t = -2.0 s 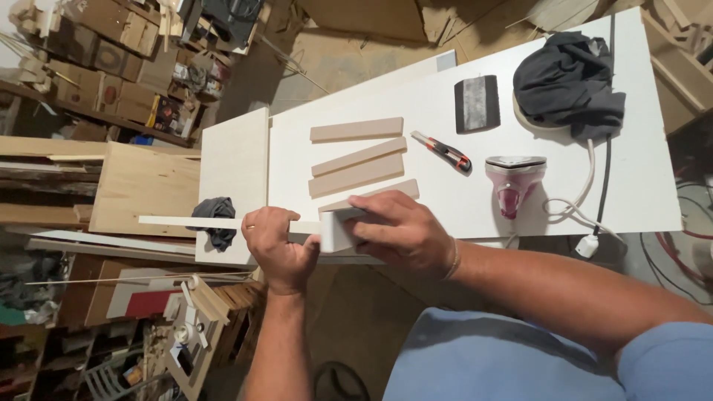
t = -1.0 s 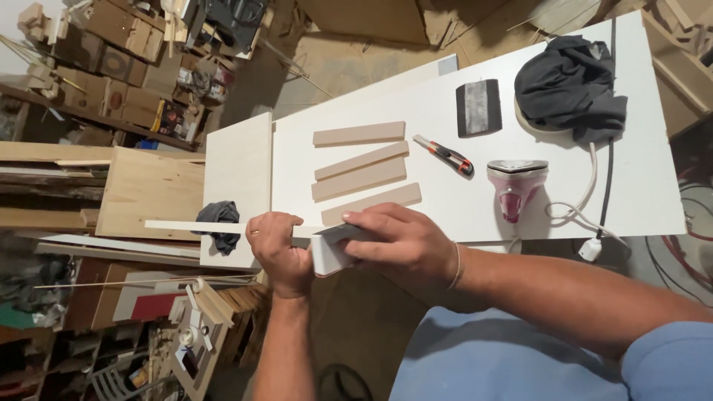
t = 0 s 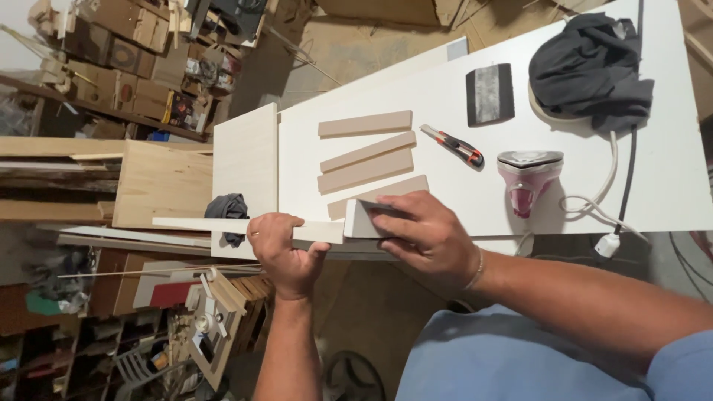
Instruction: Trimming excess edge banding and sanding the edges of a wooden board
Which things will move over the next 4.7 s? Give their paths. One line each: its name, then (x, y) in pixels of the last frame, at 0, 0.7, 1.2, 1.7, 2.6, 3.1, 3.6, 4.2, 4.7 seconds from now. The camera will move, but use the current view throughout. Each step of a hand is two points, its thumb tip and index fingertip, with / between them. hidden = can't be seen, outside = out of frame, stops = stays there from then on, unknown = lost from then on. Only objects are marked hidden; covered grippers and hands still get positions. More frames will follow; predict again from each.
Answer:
white edge-banded board: (247, 226) (225, 254) (204, 277) (226, 258) (283, 239) (197, 241) (161, 259) (200, 232) (213, 216)
white sanding block with dark sandpaper: (371, 219) (318, 253) (319, 249) (436, 209) (446, 205) stops
left hand: (331, 254)/(301, 228) (323, 248)/(299, 232) (292, 263)/(276, 252) (342, 224)/(322, 236) (286, 241)/(252, 238) (131, 245)/(147, 234) (140, 229)/(148, 246) (194, 226)/(194, 240) (208, 209)/(211, 224)
right hand: (377, 243)/(370, 220) (349, 267)/(311, 251) (353, 264)/(328, 243) (434, 213)/(436, 191) (416, 247)/(415, 221) (272, 246)/(290, 230) (110, 256)/(121, 255) (148, 208)/(136, 192) (148, 203)/(143, 186)

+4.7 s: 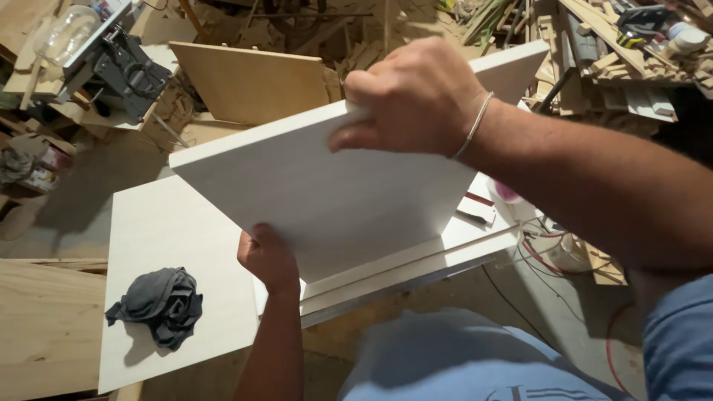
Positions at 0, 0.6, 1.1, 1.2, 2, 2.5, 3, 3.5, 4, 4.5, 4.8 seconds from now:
white edge-banded board: (351, 195) (361, 196) (404, 170) (432, 165) (555, 99) (605, 94) (515, 130) (518, 124) (534, 123) (540, 112) (540, 111)
white sanding block with dark sandpaper: (474, 214) (474, 214) (474, 214) (474, 214) (474, 214) (474, 214) (462, 212) (500, 149) outside outside outside
left hand: (259, 231)/(263, 251) (209, 152)/(205, 153) (218, 136)/(191, 117) (312, 111)/(287, 114) (586, 71)/(556, 94) (643, 52)/(563, 100) (528, 70)/(463, 93) (543, 64)/(461, 99) (562, 47)/(489, 86) stops
right hand: (328, 149)/(380, 103) (338, 136)/(328, 103) (543, 98)/(533, 64) (538, 99)/(523, 79) (463, 229)/(460, 195) (459, 226)/(457, 194) (454, 227)/(456, 214) (480, 177)/(470, 160) (554, 66)/(569, 15) (566, 65)/(569, 26) (574, 70)/(567, 36)

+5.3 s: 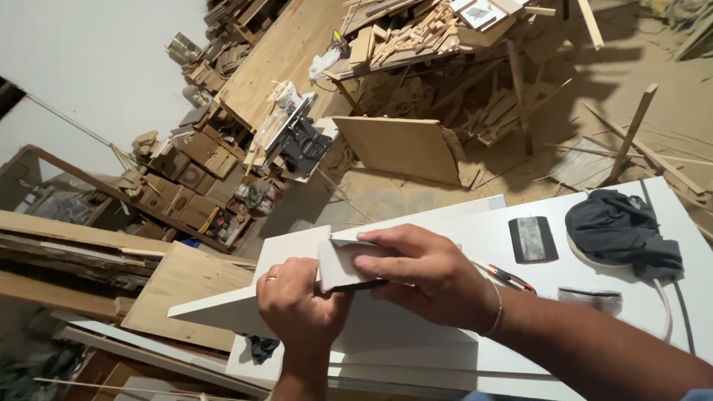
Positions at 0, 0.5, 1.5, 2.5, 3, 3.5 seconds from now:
white sanding block with dark sandpaper: (351, 264) (448, 282) (459, 294) (355, 271) (358, 268) (372, 268)
left hand: (349, 270)/(320, 292) (382, 274)/(347, 258) (364, 284)/(344, 267) (331, 289)/(313, 297) (331, 282)/(311, 294) (336, 279)/(315, 290)
right hand: (379, 292)/(363, 264) (452, 309)/(447, 278) (461, 321)/(456, 290) (381, 299)/(369, 268) (379, 297)/(370, 270) (386, 297)/(381, 271)

